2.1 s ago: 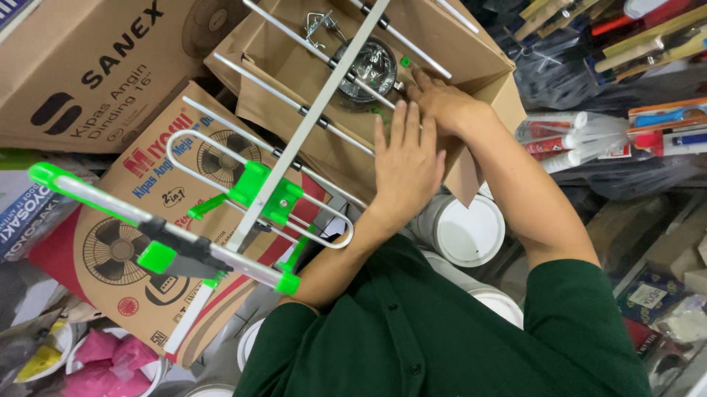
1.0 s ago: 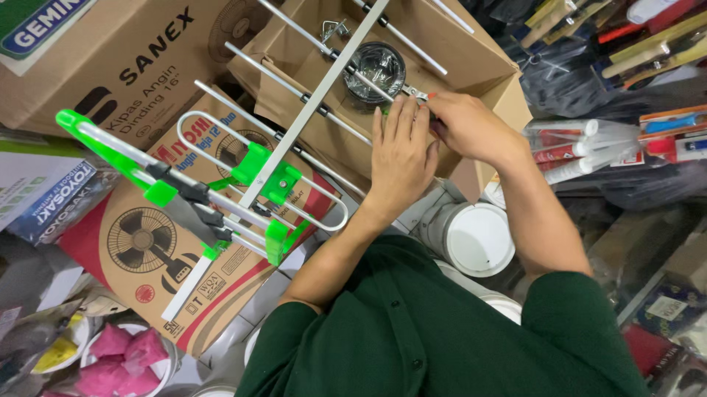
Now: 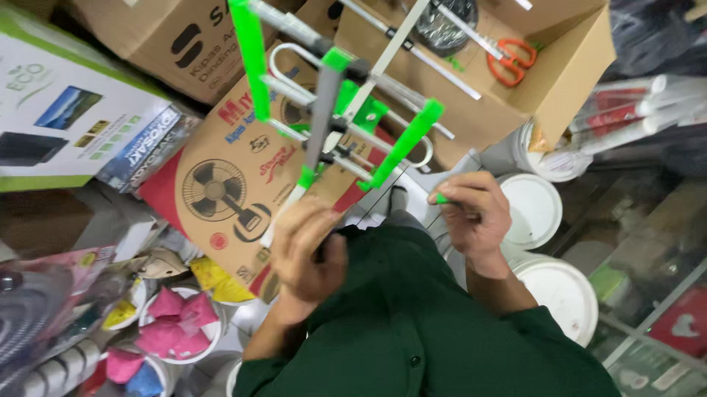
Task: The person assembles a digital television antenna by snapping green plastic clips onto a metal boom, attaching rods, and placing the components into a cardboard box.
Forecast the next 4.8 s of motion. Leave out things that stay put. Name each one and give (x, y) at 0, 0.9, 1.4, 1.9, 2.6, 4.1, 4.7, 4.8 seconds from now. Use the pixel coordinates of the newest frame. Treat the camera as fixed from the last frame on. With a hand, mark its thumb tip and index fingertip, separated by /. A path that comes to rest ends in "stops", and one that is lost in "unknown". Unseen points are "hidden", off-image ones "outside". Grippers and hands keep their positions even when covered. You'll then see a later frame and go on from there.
silver TV antenna with green plastic fittings: (353, 110) (375, 165) (480, 199) (491, 237) (475, 235) stops
square green plastic end cap: (441, 200) (391, 269) (482, 301) (457, 333) (445, 328) stops
left hand: (335, 227)/(331, 211) (323, 262)/(350, 247) (428, 273)/(441, 274) (449, 264)/(463, 266) (451, 265)/(464, 271) (456, 271)/(464, 282) stops
right hand: (442, 198)/(448, 190) (393, 265)/(397, 255) (473, 289)/(483, 286) (447, 317)/(464, 317) (443, 315)/(452, 315) (446, 317)/(457, 317) (440, 309)/(457, 315) (442, 309)/(456, 318)

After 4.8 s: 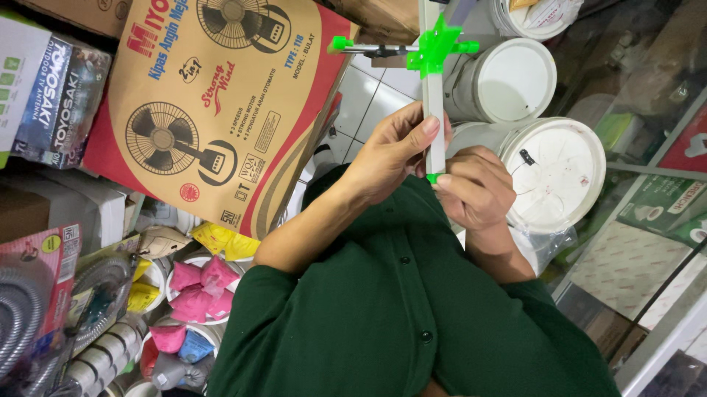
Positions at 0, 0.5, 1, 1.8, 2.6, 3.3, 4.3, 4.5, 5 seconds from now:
silver TV antenna with green plastic fittings: (433, 24) (429, 23) (420, 20) (425, 27) outside (365, 10) outside outside outside
square green plastic end cap: (433, 178) (428, 177) (413, 185) (426, 182) hidden hidden hidden hidden hidden
left hand: (429, 119)/(444, 133) (427, 119)/(440, 134) (421, 128)/(428, 138) (425, 134)/(434, 140) (393, 107)/(400, 123) (349, 161)/(353, 169) (327, 145)/(328, 153) (318, 129)/(319, 140) (327, 69)/(327, 86)
right hand: (427, 174)/(442, 173) (428, 174)/(440, 170) (420, 188)/(425, 177) (426, 187)/(434, 161) (451, 167)/(435, 150) (413, 117)/(412, 101) (414, 44)/(423, 24) outside outside

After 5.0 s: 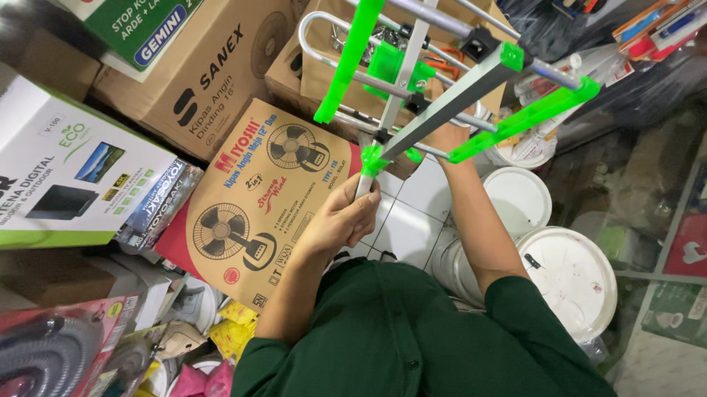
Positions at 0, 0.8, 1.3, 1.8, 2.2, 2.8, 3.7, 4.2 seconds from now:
silver TV antenna with green plastic fittings: (403, 75) (404, 79) (390, 88) (419, 64) (444, 50) (433, 86) (468, 133) (460, 151)
open cardboard box of parts: (398, 61) (376, 85) (365, 87) (360, 99) (294, 170) (277, 197) (301, 205) (301, 205)
left hand: (375, 193)/(373, 203) (377, 215)/(379, 218) (370, 230)/(371, 232) (384, 220)/(386, 224) (409, 220)/(409, 218) (414, 219)/(413, 218) (473, 238)/(473, 224) (486, 246)/(485, 245)
right hand: (424, 106)/(434, 75) (415, 143)/(411, 130) (408, 147)/(402, 138) (391, 162)/(387, 147) (372, 225)/(370, 208) (368, 205)/(363, 188) (457, 228)/(450, 206) (469, 234)/(459, 207)

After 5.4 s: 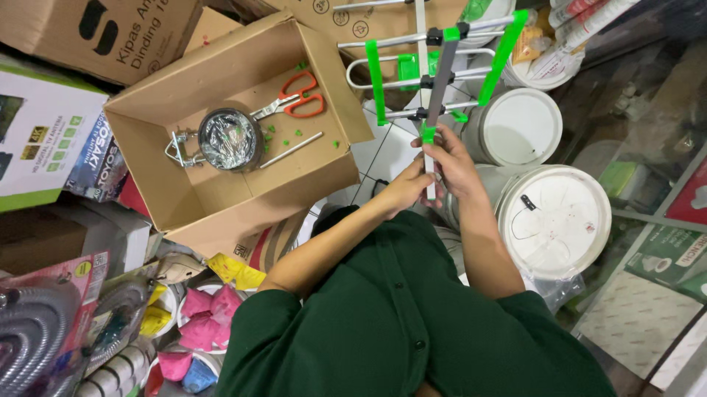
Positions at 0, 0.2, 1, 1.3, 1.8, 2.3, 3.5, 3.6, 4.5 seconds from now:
small green plastic rod plug: hidden hidden hidden hidden hidden hidden hidden (552, 130) (501, 47)
left hand: (433, 175)/(440, 167) (429, 174)/(434, 163) (361, 180)/(361, 157) (246, 155)/(250, 134) (261, 153)/(259, 123) (263, 154)/(260, 126) (364, 162)/(369, 144) (386, 156)/(392, 142) (394, 6)/outside
right hand: (426, 143)/(423, 123) (423, 144)/(419, 127) (361, 159)/(359, 144) (289, 130)/(274, 116) (303, 125)/(301, 122) (296, 123)/(298, 123) (459, 162)/(459, 154) (552, 132)/(553, 122) (500, 47)/(503, 42)

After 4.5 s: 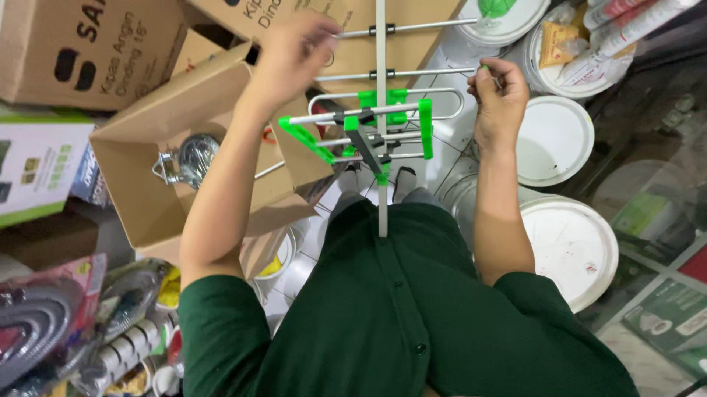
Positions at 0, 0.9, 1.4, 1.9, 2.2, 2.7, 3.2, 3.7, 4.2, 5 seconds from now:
silver TV antenna with green plastic fittings: (382, 108) (387, 113) (388, 112) (389, 109) (388, 110) (389, 103) (388, 103) (389, 104) (392, 103) (363, 110)
small green plastic rod plug: (484, 68) (485, 70) (485, 66) (482, 68) (481, 69) (507, 46) (489, 19) (488, 19) hidden hidden
left hand: (332, 40)/(334, 27) (448, 78)/(450, 68) (450, 74)/(447, 68) (451, 73)/(449, 68) (450, 73)/(449, 70) (447, 31)/(451, 10) (443, 28)/(436, 18) (443, 25)/(438, 17) (445, 24)/(440, 14) (252, 89)/(264, 62)
right hand: (482, 70)/(487, 63) (484, 72)/(488, 64) (484, 71)/(488, 64) (477, 77)/(482, 70) (476, 78)/(481, 71) (503, 50)/(512, 41) (492, 20)/(493, 15) (492, 23)/(490, 16) (485, 34)/(496, 11) (446, 171)/(460, 145)

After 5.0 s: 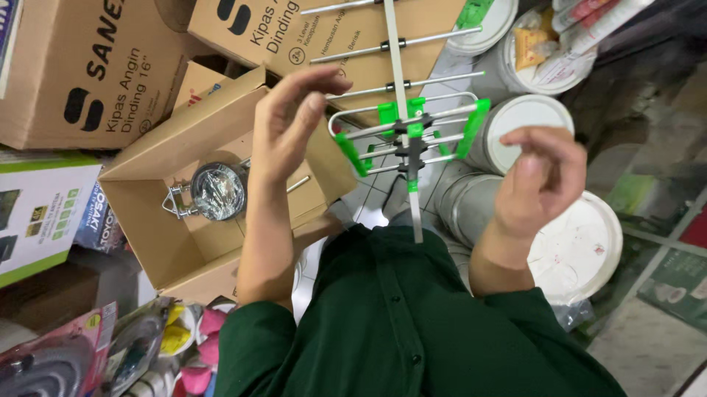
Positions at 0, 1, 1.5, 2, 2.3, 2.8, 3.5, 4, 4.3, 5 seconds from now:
small green plastic rod plug: hidden hidden hidden hidden (212, 195) (289, 199) (421, 206) (443, 179) (455, 164) (440, 40)
left hand: (329, 97)/(339, 71) (195, 198)/(173, 173) (217, 188)/(193, 165) (219, 188)/(198, 166) (187, 207)/(174, 169) (252, 187)/(293, 181) (409, 200)/(426, 194) (376, 188)/(381, 186) (283, 127)/(290, 127) (317, 56)/(327, 53)
right hand: (528, 162)/(537, 136) (263, 174)/(255, 164) (263, 180)/(242, 138) (265, 157)/(259, 153) (210, 205)/(202, 193) (264, 247)/(253, 241) (420, 214)/(435, 206) (487, 183)/(477, 174) (474, 163)/(468, 163) (440, 49)/(440, 41)

